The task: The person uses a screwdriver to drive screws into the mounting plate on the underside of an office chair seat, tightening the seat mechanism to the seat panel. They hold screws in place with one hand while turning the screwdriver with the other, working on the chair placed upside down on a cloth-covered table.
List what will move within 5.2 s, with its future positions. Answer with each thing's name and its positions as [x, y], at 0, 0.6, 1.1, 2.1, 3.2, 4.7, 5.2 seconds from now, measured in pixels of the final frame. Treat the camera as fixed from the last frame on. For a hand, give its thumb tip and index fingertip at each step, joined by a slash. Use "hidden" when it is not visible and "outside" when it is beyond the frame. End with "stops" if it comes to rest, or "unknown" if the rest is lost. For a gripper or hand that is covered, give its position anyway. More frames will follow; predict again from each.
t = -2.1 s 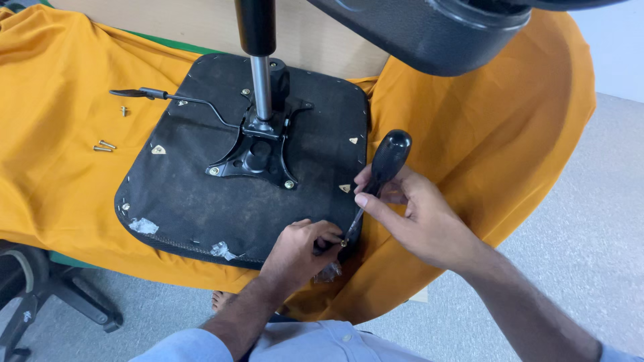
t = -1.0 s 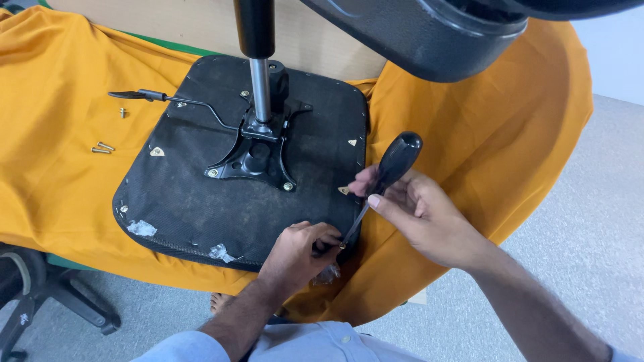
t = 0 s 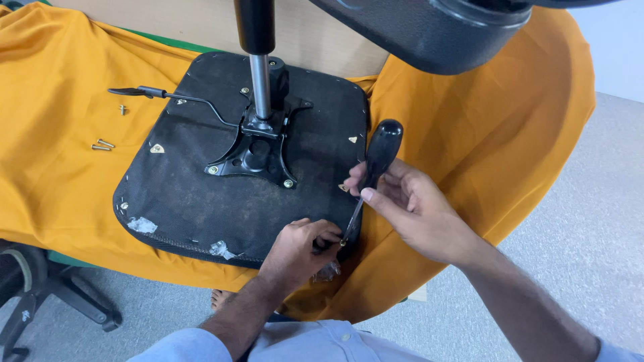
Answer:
right hand: [362, 192]/[354, 177] [368, 186]/[365, 166] [363, 191]/[367, 177] [359, 194]/[362, 180] [362, 194]/[355, 172] [357, 193]/[347, 174] [358, 198]/[352, 182]

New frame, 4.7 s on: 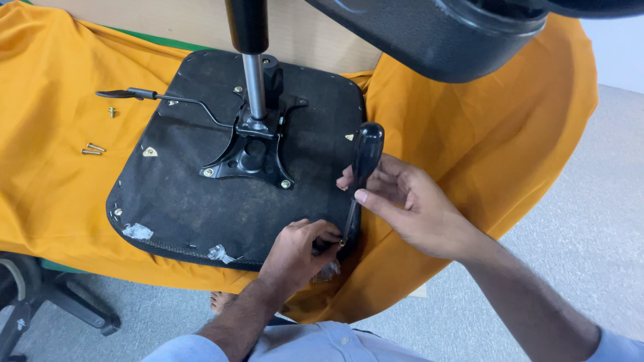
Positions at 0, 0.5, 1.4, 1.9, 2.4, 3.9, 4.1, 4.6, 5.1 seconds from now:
black-handled screwdriver: [362, 173] [368, 175] [369, 175] [360, 170] [363, 172] [362, 175] [370, 172] [378, 173] [366, 170]
right hand: [358, 195]/[347, 175] [359, 200]/[352, 183] [356, 197]/[357, 182] [356, 197]/[349, 178] [355, 194]/[354, 177] [356, 200]/[350, 168] [356, 196]/[352, 182] [359, 196]/[368, 180] [359, 196]/[353, 179]

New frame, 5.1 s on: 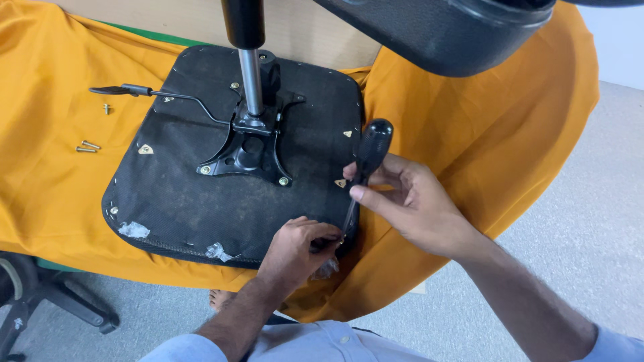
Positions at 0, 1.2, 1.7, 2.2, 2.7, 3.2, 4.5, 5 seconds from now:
black-handled screwdriver: [365, 169] [398, 165] [394, 171] [388, 182] [384, 185] [377, 182] [380, 192] [389, 184]
right hand: [358, 194]/[352, 177] [390, 177]/[382, 159] [389, 184]/[379, 167] [376, 201]/[370, 188] [376, 204]/[367, 189] [363, 201]/[359, 191] [356, 214]/[374, 202] [365, 200]/[384, 143]

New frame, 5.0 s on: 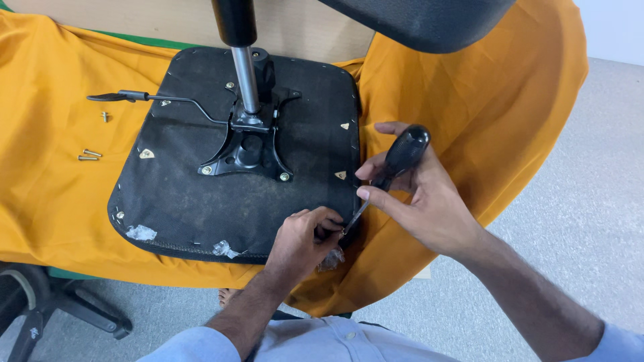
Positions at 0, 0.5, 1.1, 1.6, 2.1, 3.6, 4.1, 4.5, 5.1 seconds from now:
black-handled screwdriver: [388, 172] [381, 171] [389, 174] [382, 165] [374, 169] [380, 177] [381, 177] [383, 175] [373, 171]
right hand: [365, 189]/[381, 132] [376, 188]/[370, 158] [368, 191]/[377, 162] [370, 184]/[372, 151] [365, 187]/[361, 163] [365, 198]/[359, 186] [369, 199]/[374, 181] [368, 197]/[372, 179] [365, 195]/[353, 180]

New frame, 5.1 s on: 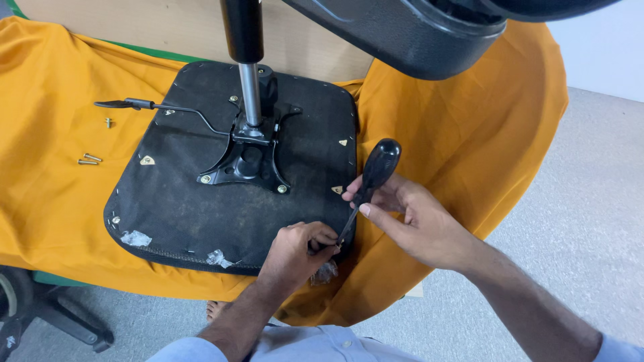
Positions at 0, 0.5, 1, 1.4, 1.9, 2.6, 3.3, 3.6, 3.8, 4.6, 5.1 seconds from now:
right hand: [361, 207]/[351, 193] [363, 206]/[368, 190] [362, 203]/[353, 183] [363, 202]/[355, 184] [363, 206]/[371, 190] [357, 205]/[362, 193] [362, 202]/[357, 187] [361, 204]/[362, 187] [361, 201]/[354, 185] [365, 207]/[355, 191] [363, 209]/[355, 193]

